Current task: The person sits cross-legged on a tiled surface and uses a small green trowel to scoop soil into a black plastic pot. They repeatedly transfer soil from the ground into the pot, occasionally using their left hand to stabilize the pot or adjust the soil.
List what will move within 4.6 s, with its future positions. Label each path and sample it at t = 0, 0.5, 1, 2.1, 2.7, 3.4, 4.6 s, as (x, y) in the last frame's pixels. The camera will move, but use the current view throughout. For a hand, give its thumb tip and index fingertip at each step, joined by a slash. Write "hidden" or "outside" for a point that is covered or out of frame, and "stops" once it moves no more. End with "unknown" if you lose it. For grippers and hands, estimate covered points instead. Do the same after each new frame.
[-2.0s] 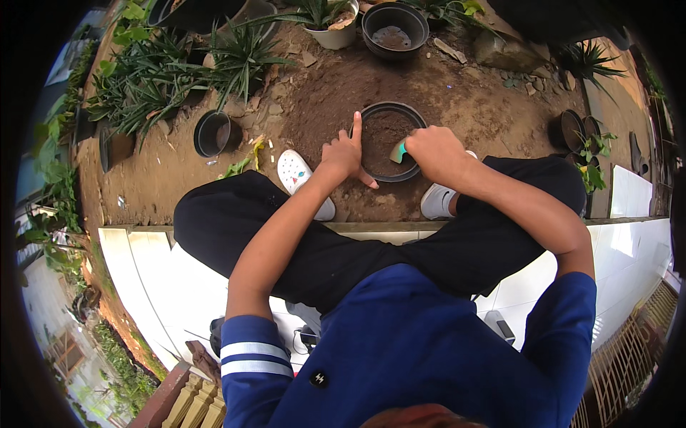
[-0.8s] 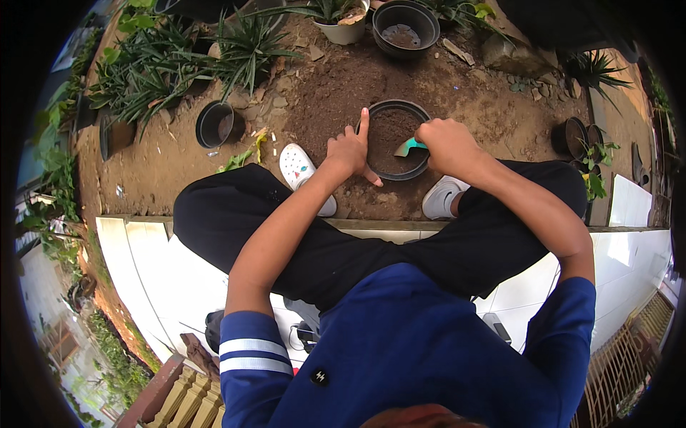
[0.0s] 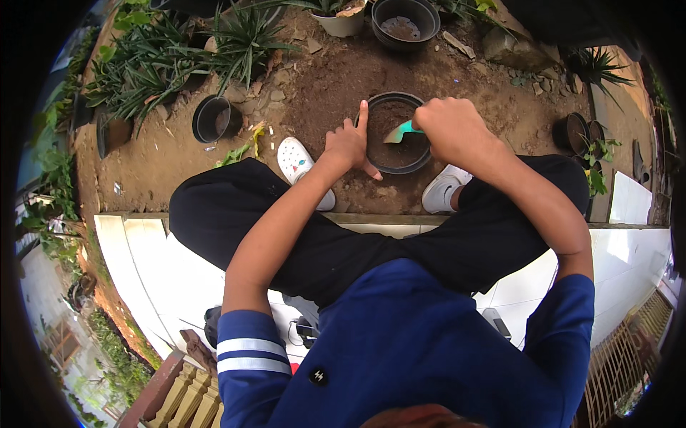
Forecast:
right hand: (435, 136)/(429, 130) (430, 146)/(425, 141) (422, 141)/(420, 139) (422, 143)/(420, 139) (424, 149)/(418, 139) (425, 154)/(419, 144) (428, 137)/(424, 127)

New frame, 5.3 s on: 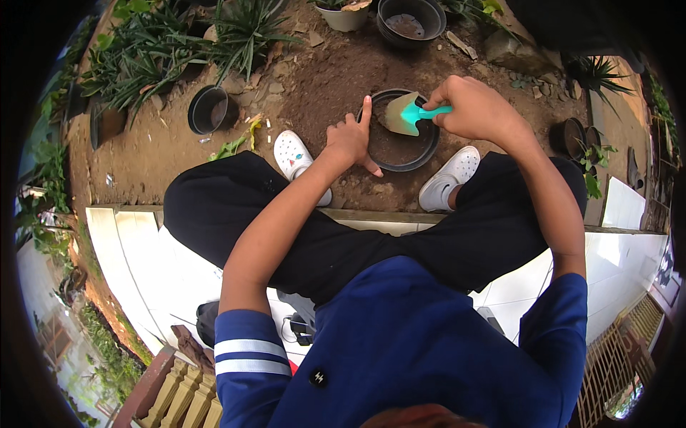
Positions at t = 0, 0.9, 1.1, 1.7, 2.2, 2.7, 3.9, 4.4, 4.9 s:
small green trowel: (413, 113) (417, 130) (418, 122) (408, 125) (406, 128) (402, 132) (412, 133) stops
right hand: (446, 122)/(434, 109) (435, 134)/(429, 124) (438, 130)/(434, 120) (431, 130)/(424, 122) (425, 135)/(426, 126) (418, 139)/(419, 130) (428, 140)/(429, 133) (437, 137)/(435, 131) (438, 128)/(433, 122)

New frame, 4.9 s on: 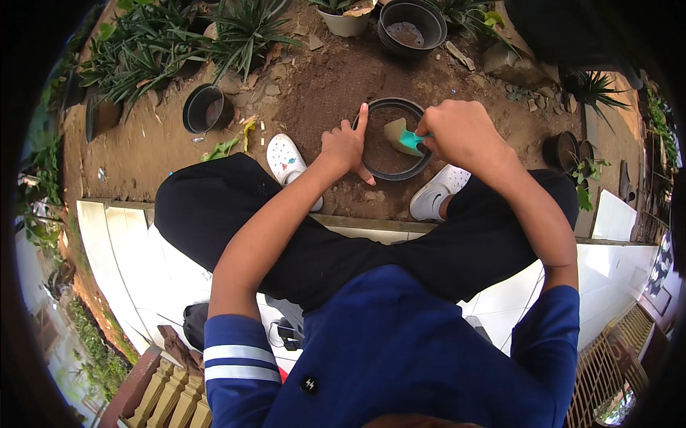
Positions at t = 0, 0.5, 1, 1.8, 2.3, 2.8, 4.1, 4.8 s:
small green trowel: (408, 139) (415, 130) (411, 144) (401, 152) (396, 148) (407, 133) (418, 150) (421, 150)
left hand: (371, 186)/(361, 108) (371, 185)/(361, 106) (372, 185)/(361, 107) (369, 186)/(357, 107) (370, 185)/(360, 106) (368, 186)/(357, 107) (353, 120)/(360, 126) (354, 118)/(365, 138)
right hand: (432, 139)/(428, 133) (432, 135)/(432, 129) (431, 143)/(429, 137) (421, 148)/(419, 146) (414, 147)/(414, 145) (420, 135)/(422, 127) (437, 164)/(433, 151) (449, 158)/(442, 146)

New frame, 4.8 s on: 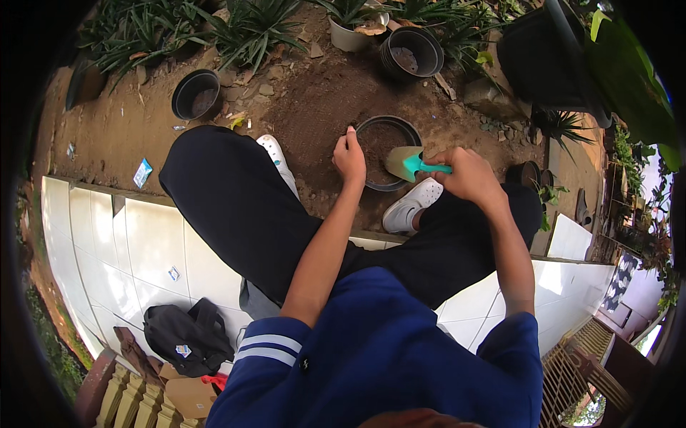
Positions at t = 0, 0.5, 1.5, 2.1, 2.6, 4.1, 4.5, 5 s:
small green trowel: (414, 165) (413, 158) (405, 158) (398, 148) (398, 151) (398, 151) (401, 153) (398, 158)
left hand: (350, 129)/(355, 149) (349, 127)/(355, 147) (348, 127)/(355, 142) (346, 127)/(352, 141) (446, 240)/(428, 242) (417, 391)/(460, 391) (399, 306)/(414, 316) (212, 175)/(172, 152)
right hand: (438, 175)/(432, 163) (441, 167)/(430, 155) (422, 166)/(421, 155) (419, 158)/(415, 150) (415, 157)/(414, 152) (415, 155)/(417, 147) (419, 156)/(421, 149) (418, 162)/(416, 156)

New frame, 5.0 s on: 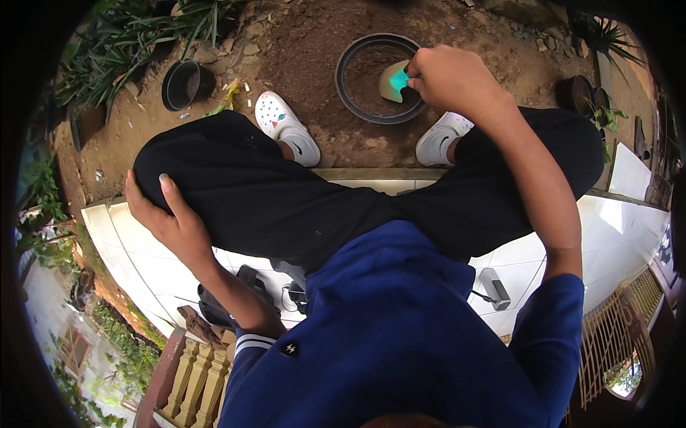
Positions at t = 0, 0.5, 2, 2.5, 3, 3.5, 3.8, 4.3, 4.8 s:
left hand: (170, 179)/(135, 173) (290, 214)/(217, 222) (307, 133)/(326, 139) (369, 115)/(338, 77) (347, 69)/(335, 64) (331, 66)/(333, 70) (339, 73)/(326, 63) (370, 75)/(356, 68) (321, 58)/(330, 63)

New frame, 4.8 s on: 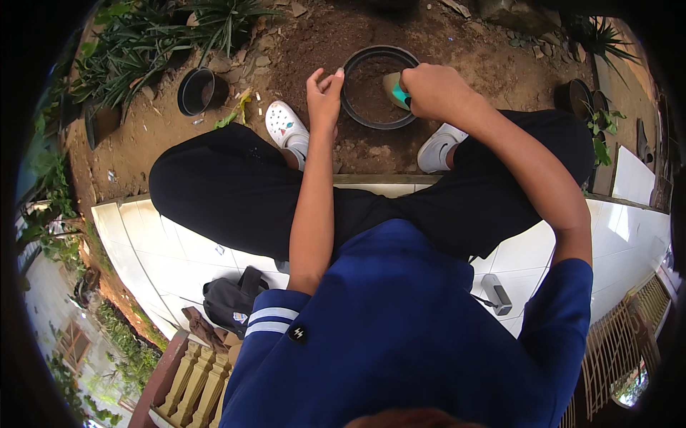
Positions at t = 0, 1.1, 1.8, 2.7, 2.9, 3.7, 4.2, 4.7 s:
left hand: (326, 72)/(334, 76) (319, 86)/(321, 91) (308, 87)/(321, 84) (321, 82)/(335, 82) (341, 98)/(358, 106) (449, 386)/(461, 379) (175, 242)/(170, 240) (180, 140)/(152, 147)
right hand: (418, 98)/(420, 92) (412, 104)/(410, 98) (417, 102)/(413, 97) (412, 107)/(407, 100) (415, 103)/(410, 96) (416, 92)/(401, 85) (419, 96)/(405, 89) (412, 106)/(410, 99)

